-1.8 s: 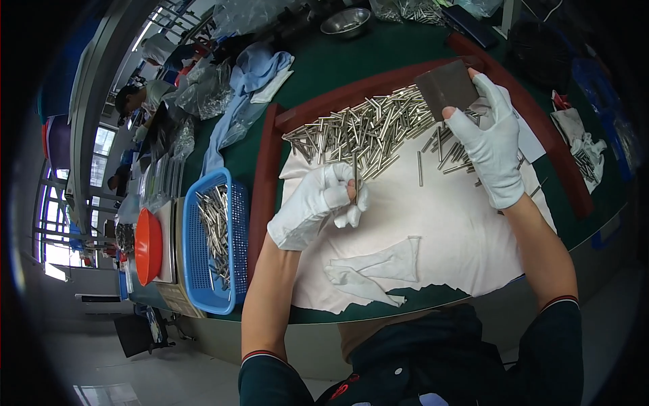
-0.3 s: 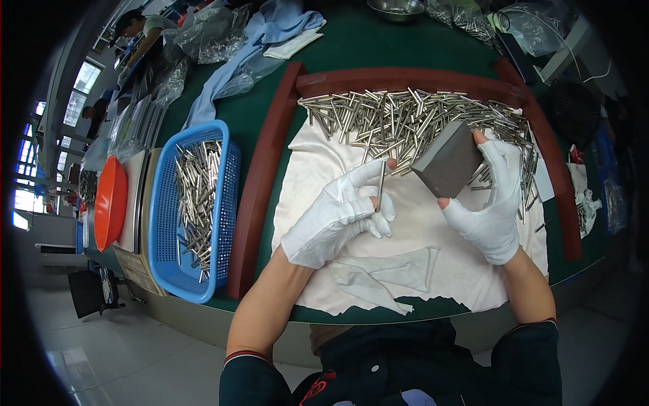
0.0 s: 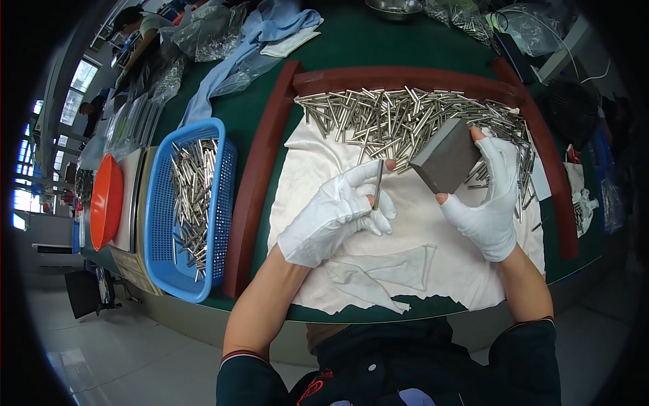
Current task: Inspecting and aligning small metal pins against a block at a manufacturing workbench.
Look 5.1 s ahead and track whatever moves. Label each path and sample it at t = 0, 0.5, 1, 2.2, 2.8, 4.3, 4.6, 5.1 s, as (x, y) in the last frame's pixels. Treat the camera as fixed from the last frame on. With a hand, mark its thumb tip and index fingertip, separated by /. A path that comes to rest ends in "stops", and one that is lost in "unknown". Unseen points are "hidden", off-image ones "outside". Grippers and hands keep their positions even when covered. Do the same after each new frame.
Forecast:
dark gray rectangular block: (445, 157) (438, 166) (425, 177) (427, 168) (412, 175) (419, 176) (417, 174) (424, 177)
small metal pin: (378, 184) (390, 183) (395, 189) (385, 185) (398, 209) (395, 204) (398, 208) (394, 190)
left hand: (378, 197)/(385, 164) (389, 206)/(388, 167) (392, 216)/(394, 171) (388, 218)/(392, 169) (400, 217)/(403, 177) (393, 217)/(400, 178) stops
right hand: (441, 194)/(471, 128) (435, 205)/(462, 134) (431, 215)/(445, 141) (429, 209)/(445, 133) (415, 217)/(431, 136) (418, 216)/(439, 141) (416, 218)/(439, 140) (417, 218)/(443, 143)

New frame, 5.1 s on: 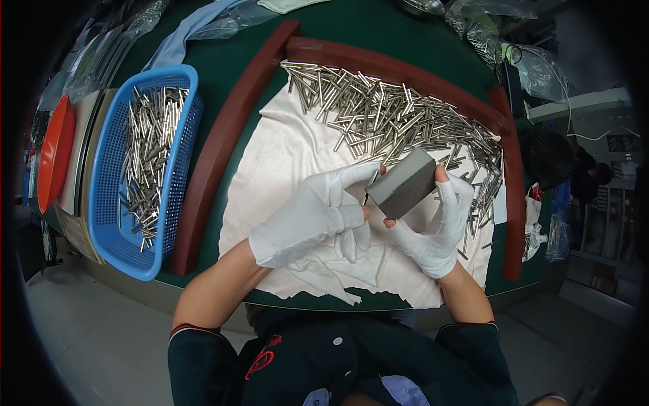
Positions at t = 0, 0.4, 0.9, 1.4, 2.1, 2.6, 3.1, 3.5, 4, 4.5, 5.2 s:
dark gray rectangular block: (403, 184) (399, 177) (394, 178) (399, 181) (409, 185) (411, 186) (408, 186) (407, 185) (407, 187) (417, 185) (407, 186)
small metal pin: (369, 189) (371, 207) (369, 207) (372, 210) (371, 183) (371, 185) (372, 200) (377, 207) (376, 198) (376, 187) (370, 187)
left hand: (366, 216)/(377, 178) (370, 215)/(379, 175) (370, 215)/(379, 181) (372, 219)/(382, 180) (376, 216)/(377, 170) (367, 208)/(376, 164) (375, 216)/(382, 178) (382, 223)/(389, 188) (382, 222)/(392, 185) (380, 223)/(384, 168) (378, 224)/(379, 165)
right hand: (383, 218)/(436, 162) (384, 217)/(438, 157) (382, 219)/(432, 156) (385, 220)/(439, 161) (398, 211)/(447, 165) (399, 215)/(450, 166) (394, 214)/(443, 162) (396, 213)/(450, 170) (397, 213)/(453, 177) (401, 216)/(453, 166) (396, 218)/(444, 165)

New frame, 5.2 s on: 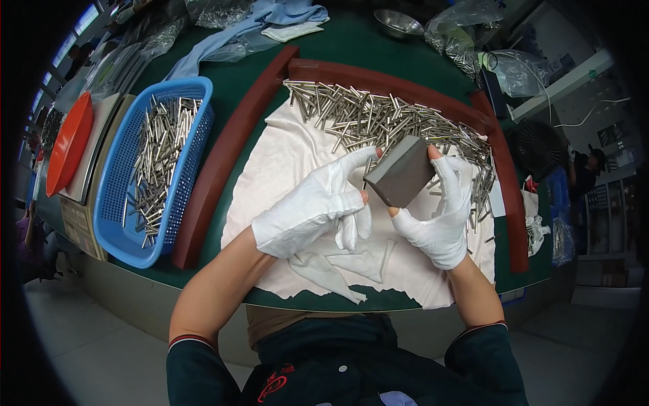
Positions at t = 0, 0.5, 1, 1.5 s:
dark gray rectangular block: (401, 173) (397, 168) (399, 175) (422, 162)
small metal pin: (366, 173) (376, 199) (369, 180) (379, 181)
left hand: (375, 196)/(374, 159) (378, 208)/(381, 179) (370, 202)/(377, 167) (377, 200)/(383, 168)
right hand: (394, 208)/(430, 146) (389, 206)/(430, 142) (391, 210)/(427, 148) (403, 195)/(454, 140)

